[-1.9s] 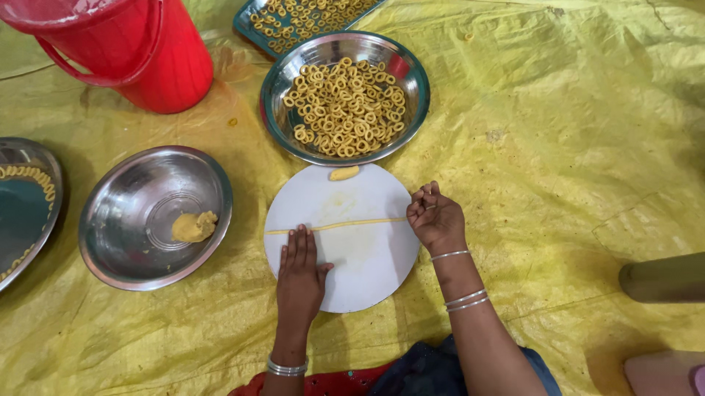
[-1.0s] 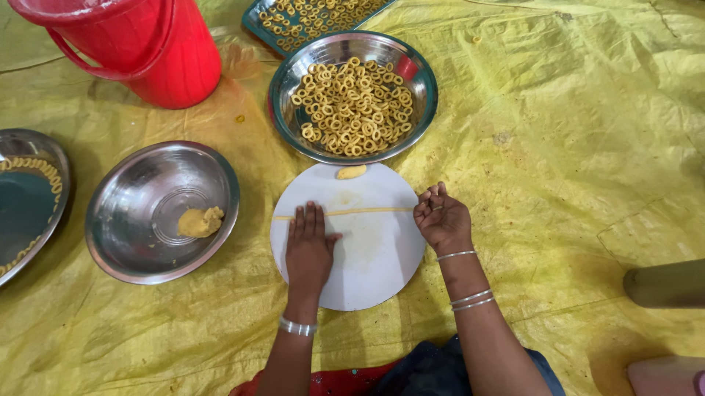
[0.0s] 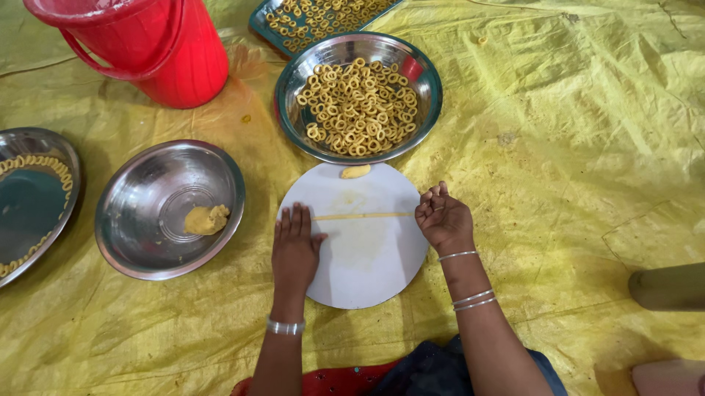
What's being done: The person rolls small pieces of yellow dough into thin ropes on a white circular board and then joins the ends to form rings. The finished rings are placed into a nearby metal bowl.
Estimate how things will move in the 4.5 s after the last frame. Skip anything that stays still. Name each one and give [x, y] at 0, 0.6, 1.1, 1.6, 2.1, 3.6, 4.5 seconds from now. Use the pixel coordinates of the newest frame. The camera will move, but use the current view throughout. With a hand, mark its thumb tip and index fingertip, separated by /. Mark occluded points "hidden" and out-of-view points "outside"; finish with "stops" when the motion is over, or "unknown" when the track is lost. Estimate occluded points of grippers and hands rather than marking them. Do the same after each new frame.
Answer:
thin yellow dough rope: [348, 216] [351, 217] [351, 223] [349, 237] [350, 232] [342, 242] [340, 230]
left hand: [324, 233]/[304, 206] [317, 234]/[293, 210] [313, 243]/[291, 218] [336, 277]/[302, 243] [351, 251]/[327, 220] [395, 274]/[370, 231] [395, 248]/[374, 211]

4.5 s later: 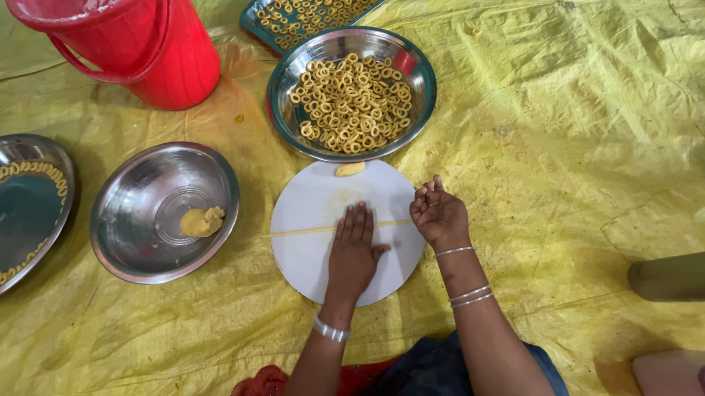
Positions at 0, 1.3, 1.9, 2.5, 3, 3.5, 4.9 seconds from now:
thin yellow dough rope: [334, 229] [334, 236] [340, 221] [337, 220] [337, 222] [320, 235] [297, 233]
left hand: [389, 245]/[367, 209] [399, 269]/[369, 231] [285, 255]/[276, 248] [266, 224]/[264, 221] [267, 224]/[254, 215] [263, 208]/[248, 189] [392, 273]/[367, 230]

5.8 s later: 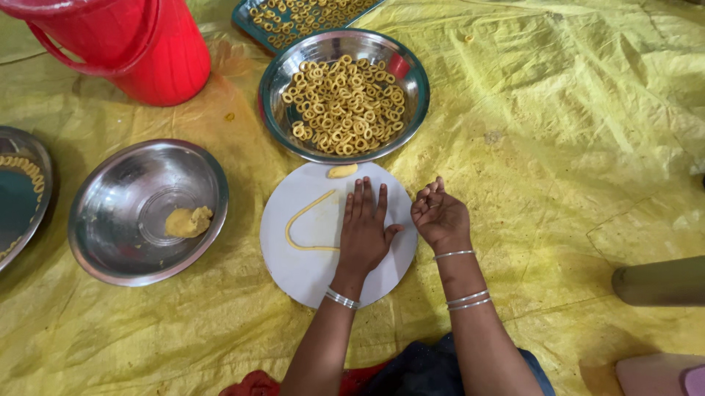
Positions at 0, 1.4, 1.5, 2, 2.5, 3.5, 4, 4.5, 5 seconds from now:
thin yellow dough rope: [292, 242] [314, 249] [317, 250] [323, 252] [323, 250] [304, 230] [301, 231] [298, 229] [307, 210]
small yellow dough ring: hidden hidden hidden hidden hidden hidden hidden [349, 235] [350, 213]
left hand: [405, 225]/[382, 184] [306, 259]/[296, 226] [304, 263]/[295, 225] [304, 260]/[296, 224] [305, 261]/[307, 227] [346, 225]/[345, 219] [344, 219]/[346, 225] [343, 241]/[349, 239] [344, 211]/[346, 208]
right hand: [432, 195]/[439, 179] [332, 261]/[348, 220] [333, 279]/[356, 233] [346, 275]/[364, 228] [373, 244]/[370, 238] [378, 226]/[372, 227] [365, 226]/[371, 218] [356, 231]/[355, 220] [360, 217]/[355, 209]

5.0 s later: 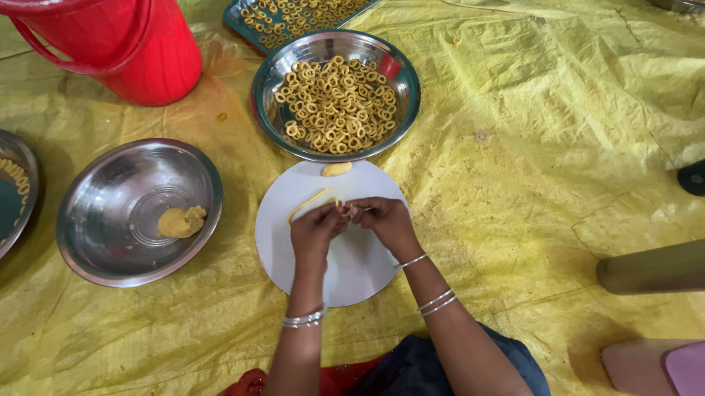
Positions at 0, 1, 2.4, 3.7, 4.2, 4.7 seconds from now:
thin yellow dough rope: [302, 207] [300, 217] [300, 218] [305, 222] [305, 222] [315, 211]
small yellow dough ring: [345, 209] [352, 234] [345, 257] hidden hidden hidden
left hand: [339, 208]/[341, 204] [346, 227]/[350, 234] [340, 247]/[345, 259] [327, 246]/[338, 245] [333, 239]/[347, 237] [334, 234]/[326, 214]
right hand: [354, 213]/[349, 206] [353, 227]/[353, 219] [355, 237]/[343, 229] [373, 240]/[357, 241] [350, 240]/[347, 232] [351, 230]/[347, 223]

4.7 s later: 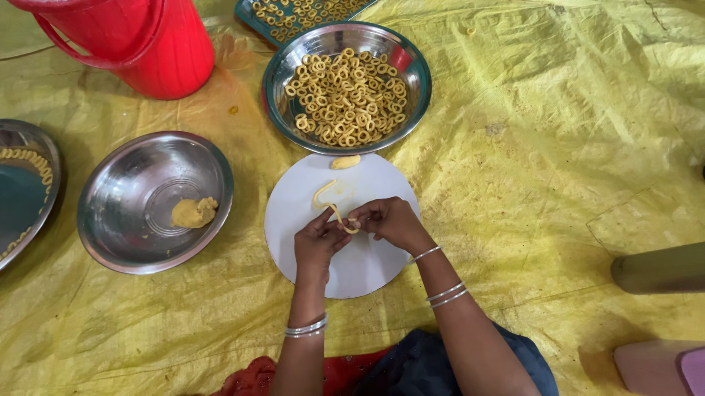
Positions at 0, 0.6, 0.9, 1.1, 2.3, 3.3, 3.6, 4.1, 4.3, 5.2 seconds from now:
thin yellow dough rope: [323, 205] [321, 203] [321, 204] [319, 205] [323, 207] [324, 213] [324, 213] [332, 222] [327, 216] [333, 222]
small yellow dough ring: [351, 225] [352, 231] [353, 233] [353, 233] [346, 249] [336, 251] hidden hidden hidden hidden
left hand: [341, 227]/[334, 208] [341, 225]/[334, 205] [349, 229]/[338, 212] [348, 231]/[347, 222] [337, 244]/[337, 231] [334, 244]/[338, 234] [331, 113]/[320, 100] [328, 191]/[327, 176] [311, 193]/[310, 172] [413, 214]/[393, 167]
right hand: [359, 224]/[355, 217] [360, 231]/[356, 220] [358, 232]/[355, 223] [357, 232]/[355, 224] [359, 243]/[350, 238] [362, 213]/[362, 209] [364, 213]/[362, 208] [346, 245]/[355, 222] [350, 244]/[351, 224] [425, 160]/[438, 147]

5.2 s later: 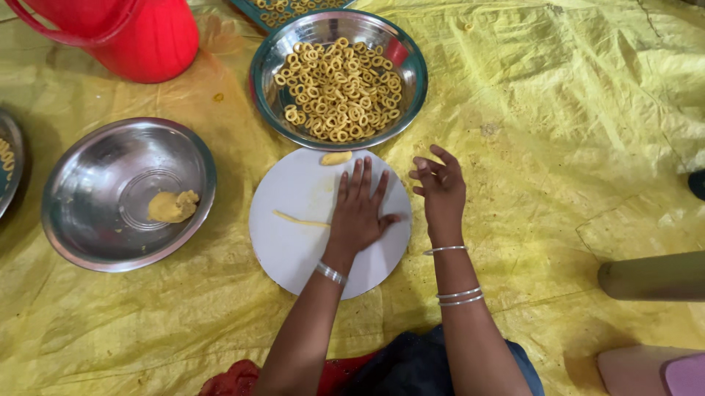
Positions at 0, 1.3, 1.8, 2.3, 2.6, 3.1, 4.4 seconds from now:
thin yellow dough rope: [322, 224] [321, 215] [323, 227] [322, 241] [322, 232] [323, 229] [328, 235]
left hand: [405, 217]/[386, 168] [400, 191]/[374, 145] [390, 247]/[365, 199] [380, 261]/[359, 214] [363, 208]/[333, 168] [367, 206]/[341, 161] [330, 197]/[306, 159]
right hand: [420, 163]/[433, 149] [441, 171]/[454, 160] [438, 173]/[449, 161] [435, 177]/[444, 167] [439, 177]/[448, 170] [434, 176]/[441, 172] [427, 182]/[426, 183]

